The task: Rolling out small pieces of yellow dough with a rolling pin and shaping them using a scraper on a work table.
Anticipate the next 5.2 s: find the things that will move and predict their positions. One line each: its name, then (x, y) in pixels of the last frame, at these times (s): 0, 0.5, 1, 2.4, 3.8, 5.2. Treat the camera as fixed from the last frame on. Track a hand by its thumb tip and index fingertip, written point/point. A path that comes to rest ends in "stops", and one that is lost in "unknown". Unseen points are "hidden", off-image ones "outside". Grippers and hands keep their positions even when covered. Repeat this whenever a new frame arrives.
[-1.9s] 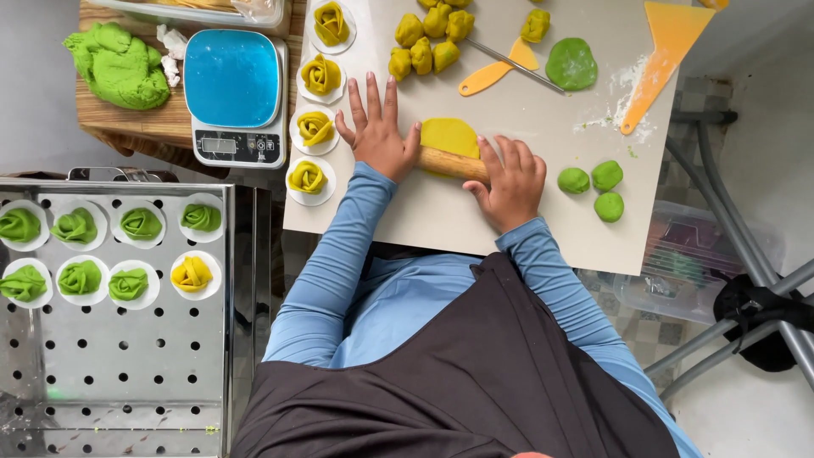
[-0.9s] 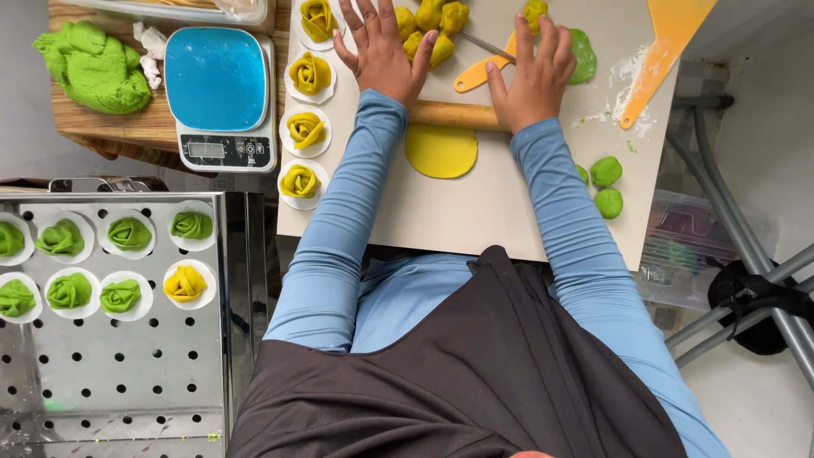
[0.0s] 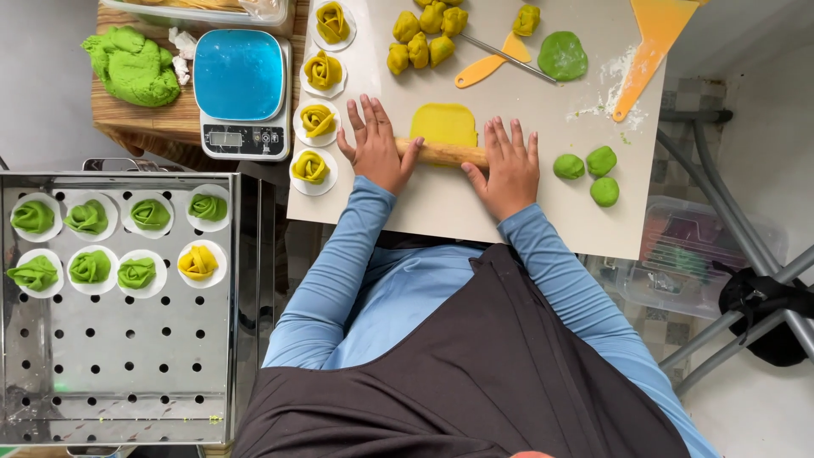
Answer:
wooden rolling pin: (443, 153) (441, 149) (447, 110) (442, 144) (364, 68) (374, 55)
thin metal rod: (510, 60) (510, 60) (510, 60) (510, 60) (510, 60) (521, 30)
left hand: (423, 139)/(377, 100) (429, 132)/(376, 88) (445, 61)/(384, 6) (430, 135)/(382, 90) (379, 134)/(353, 114) (396, 134)/(376, 107)
right hand: (464, 164)/(488, 124) (458, 153)/(485, 108) (472, 69)/(500, 22) (459, 146)/(484, 102) (480, 123)/(483, 95) (484, 81)/(472, 75)

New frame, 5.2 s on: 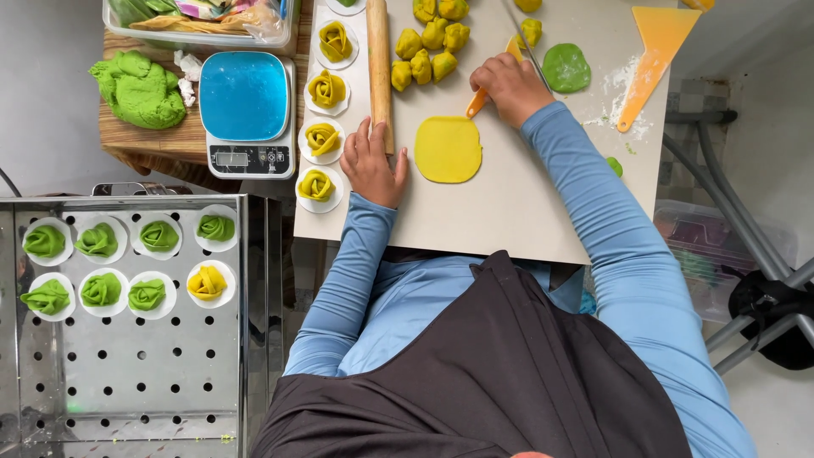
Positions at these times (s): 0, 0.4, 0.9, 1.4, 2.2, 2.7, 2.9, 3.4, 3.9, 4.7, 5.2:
small orange scraper: (493, 79) (512, 87) (517, 135) (498, 129) (528, 123) (530, 125) (529, 125) (528, 103) stops
thin metal rod: (527, 45) (488, 79) stops
left hand: (403, 151)/(383, 125) (408, 152)/(391, 126) (480, 185)/(471, 145) (482, 186)/(474, 147) (486, 193)/(479, 148) (486, 193)/(476, 145) (487, 193)/(478, 142) (483, 186)/(467, 137) (457, 160)/(432, 123) (430, 125)/(427, 119) (446, 131)/(445, 130)
right hand: (490, 95)/(478, 89) (516, 83)/(521, 86) (510, 132)/(543, 108) (494, 124)/(508, 102) (528, 116)/(559, 101) (530, 117)/(563, 103) (536, 123)/(563, 105) (519, 114)/(533, 109) (508, 113)/(522, 102) (475, 127)/(474, 115) (469, 129)/(467, 117)

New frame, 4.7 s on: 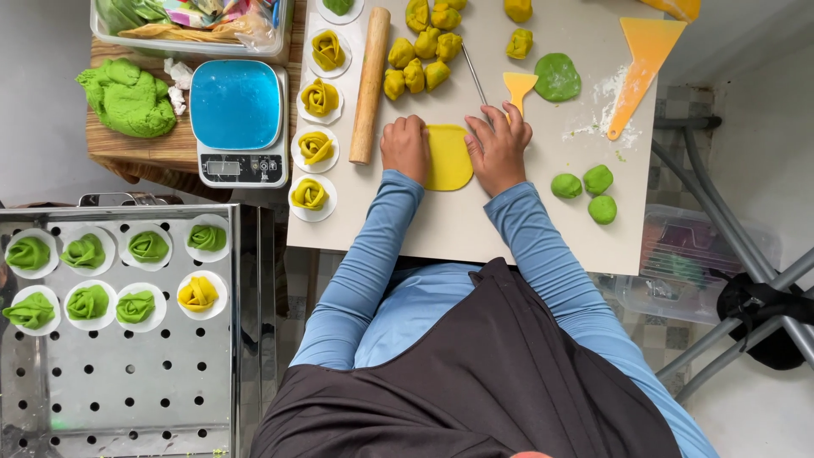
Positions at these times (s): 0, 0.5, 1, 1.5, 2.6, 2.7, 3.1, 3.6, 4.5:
flat yellow dough sheet: (443, 158) (446, 159) (448, 164) (459, 178) (452, 157) stops
left hand: (423, 132)/(421, 127) (440, 139)/(438, 138) (444, 147)/(433, 130) (446, 169)/(447, 166) (465, 180)/(453, 139) (465, 180)/(454, 140) (462, 176)/(452, 136) (461, 179)/(451, 137) (459, 178)/(446, 135)
right hand: (469, 135)/(467, 122) (462, 137)/(460, 125) (463, 143)/(463, 143) (476, 164)/(473, 155) (458, 151)/(456, 136) (455, 154)/(453, 141) (454, 148)/(452, 138) (453, 151)/(450, 135) (454, 152)/(455, 127)

